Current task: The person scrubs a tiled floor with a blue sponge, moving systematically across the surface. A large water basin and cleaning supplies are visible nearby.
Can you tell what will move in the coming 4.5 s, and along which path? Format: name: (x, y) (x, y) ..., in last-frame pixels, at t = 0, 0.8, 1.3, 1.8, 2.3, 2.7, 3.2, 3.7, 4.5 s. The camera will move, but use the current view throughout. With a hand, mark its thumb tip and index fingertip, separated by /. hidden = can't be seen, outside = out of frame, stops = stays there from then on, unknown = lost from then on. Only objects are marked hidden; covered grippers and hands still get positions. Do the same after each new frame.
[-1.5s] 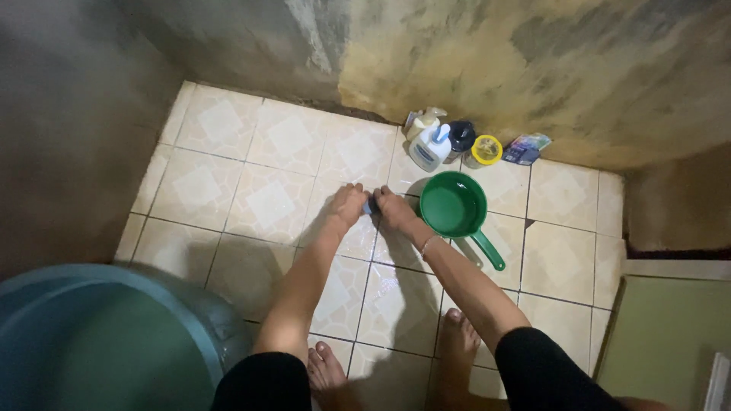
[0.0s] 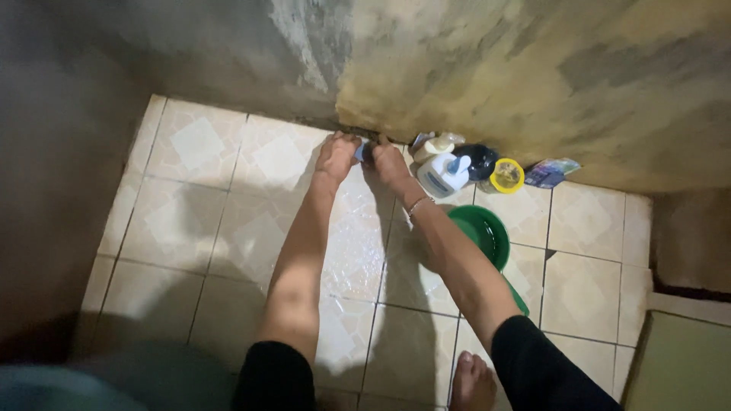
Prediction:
blue scrubbing sponge: (362, 152) (350, 262) (321, 250) (301, 185) (295, 142) (312, 179) (340, 235) (335, 264) (335, 264)
green plastic water dipper: (477, 239) (477, 239) (477, 239) (477, 239) (477, 239) (477, 239) (477, 239) (477, 239) (402, 234)
left hand: (359, 160)/(360, 145) (346, 262)/(346, 242) (321, 249)/(318, 235) (302, 188)/(302, 176) (297, 151)/(295, 139) (312, 183)/(309, 172) (332, 234)/(331, 228) (421, 243)/(416, 239) (361, 241)/(372, 226)
right hand: (375, 157)/(368, 146) (358, 266)/(355, 244) (332, 255)/(326, 239) (311, 194)/(304, 168) (307, 152)/(301, 132) (320, 185)/(313, 162) (348, 240)/(344, 220) (448, 230)/(451, 222) (441, 220)/(440, 211)

